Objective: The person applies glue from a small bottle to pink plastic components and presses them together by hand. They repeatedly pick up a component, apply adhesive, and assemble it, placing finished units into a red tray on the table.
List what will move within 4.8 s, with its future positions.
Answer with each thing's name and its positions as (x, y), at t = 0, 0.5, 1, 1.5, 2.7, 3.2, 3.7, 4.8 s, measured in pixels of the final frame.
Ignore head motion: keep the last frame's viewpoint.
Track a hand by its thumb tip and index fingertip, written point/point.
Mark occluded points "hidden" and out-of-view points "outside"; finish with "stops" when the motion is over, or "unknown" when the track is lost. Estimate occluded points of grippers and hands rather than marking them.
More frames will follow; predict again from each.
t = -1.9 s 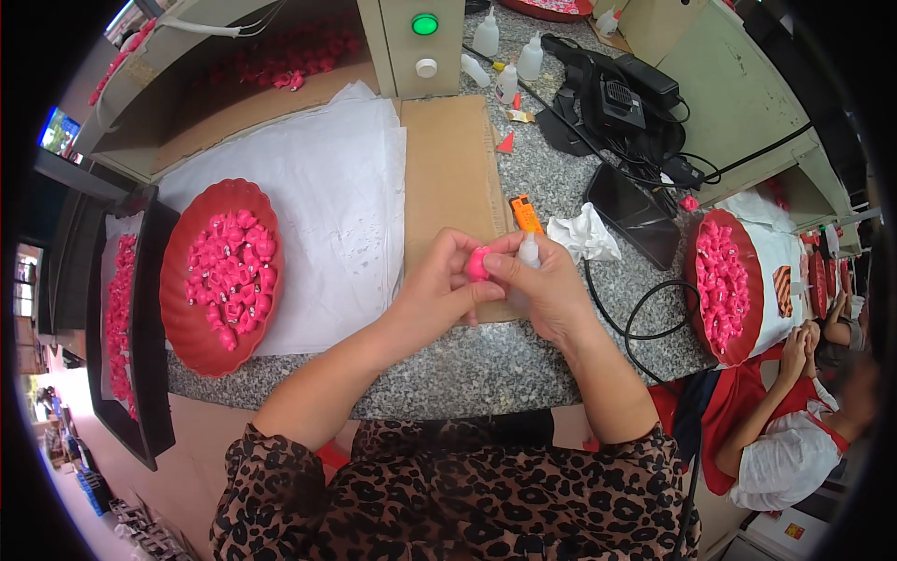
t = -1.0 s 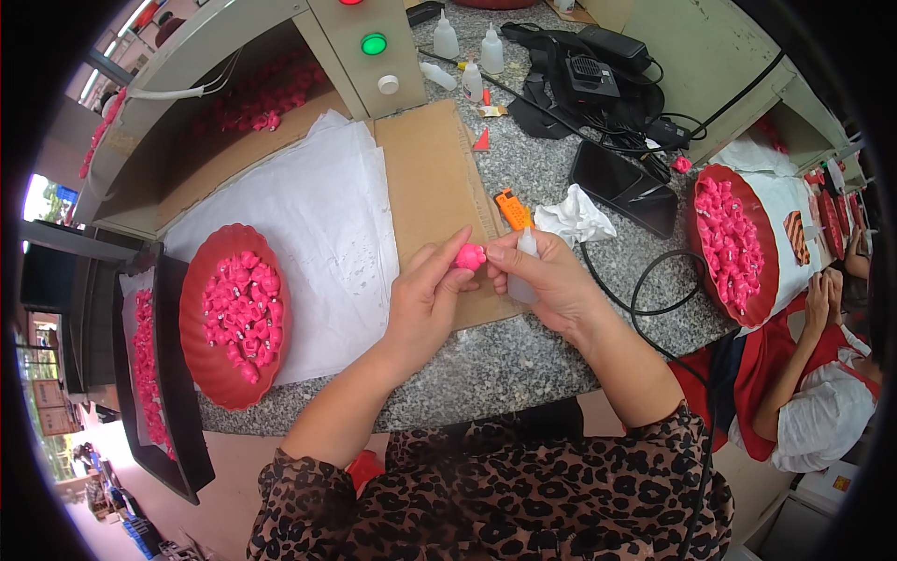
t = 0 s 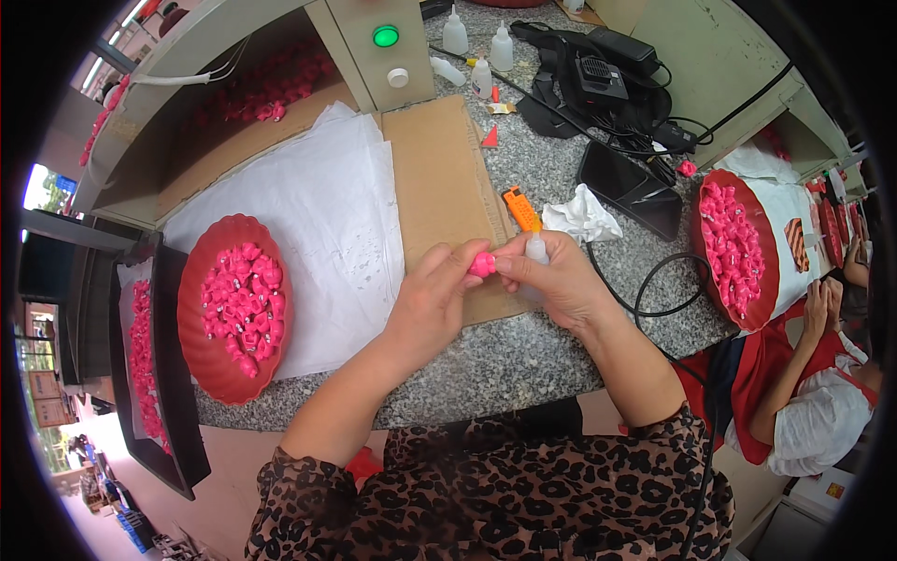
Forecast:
left hand: (461, 279)/(485, 242) (466, 279)/(482, 245) (468, 279)/(482, 245) (479, 283)/(481, 242) (474, 290)/(486, 243) (477, 289)/(487, 245) (474, 291)/(485, 245) (486, 285)/(489, 243)

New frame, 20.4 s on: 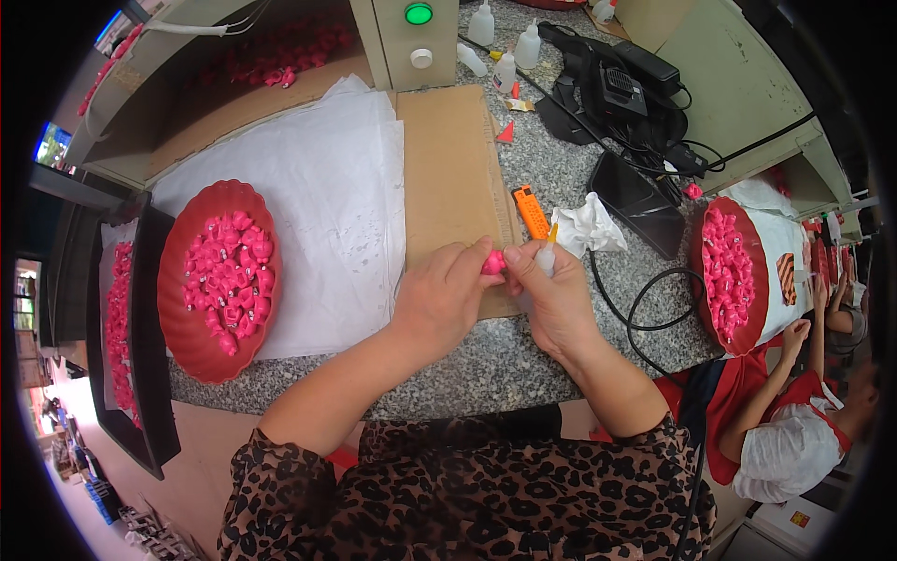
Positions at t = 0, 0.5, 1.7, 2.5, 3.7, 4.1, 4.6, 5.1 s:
pink plastic component: (493, 262) (493, 262) (495, 260) (492, 268) (492, 260) (494, 262) (500, 268) (459, 234)
left hand: (486, 276)/(488, 245) (489, 276)/(489, 245) (488, 277)/(488, 248) (485, 275)/(484, 258) (492, 279)/(488, 239) (490, 280)/(487, 243) (493, 283)/(492, 247) (450, 250)/(445, 218)
right hand: (513, 251)/(512, 261) (511, 249)/(513, 261) (511, 249)/(511, 259) (513, 250)/(510, 262) (518, 244)/(516, 266) (519, 245)/(515, 262) (515, 251)/(515, 263) (531, 236)/(517, 243)

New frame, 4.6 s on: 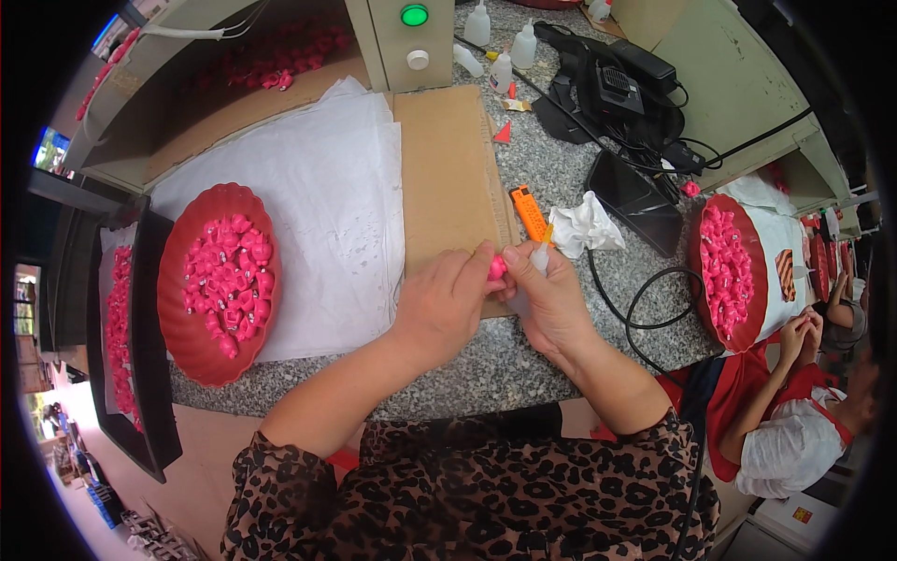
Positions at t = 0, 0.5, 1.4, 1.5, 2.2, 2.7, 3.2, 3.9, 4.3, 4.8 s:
small glue bottle with yellow nozzle: (531, 276) (536, 274) (556, 269) (556, 266) (558, 265) (536, 264) (534, 272) (530, 272) (544, 250) (570, 236)
pink plastic component: (496, 268) (454, 235) hidden hidden hidden hidden hidden hidden hidden hidden
pink plastic component: hidden hidden hidden hidden hidden (409, 191) (498, 247) (472, 248) stops
left hand: (489, 283)/(488, 247) (445, 251)/(440, 219) (350, 33)/(341, 25) (355, 30)/(345, 20) (334, 29)/(326, 20) (389, 190)/(406, 193) (485, 241)/(497, 226) (471, 269)/(470, 233) (470, 270)/(470, 235) (474, 273)/(467, 241)
right hand: (511, 251)/(511, 262) (526, 236)/(513, 243) (546, 242)/(538, 250) (546, 243)/(538, 251) (544, 242)/(541, 250) (512, 254)/(508, 238) (509, 250)/(499, 246) (523, 248)/(510, 236) (557, 235)/(541, 221) (588, 229)/(573, 216)

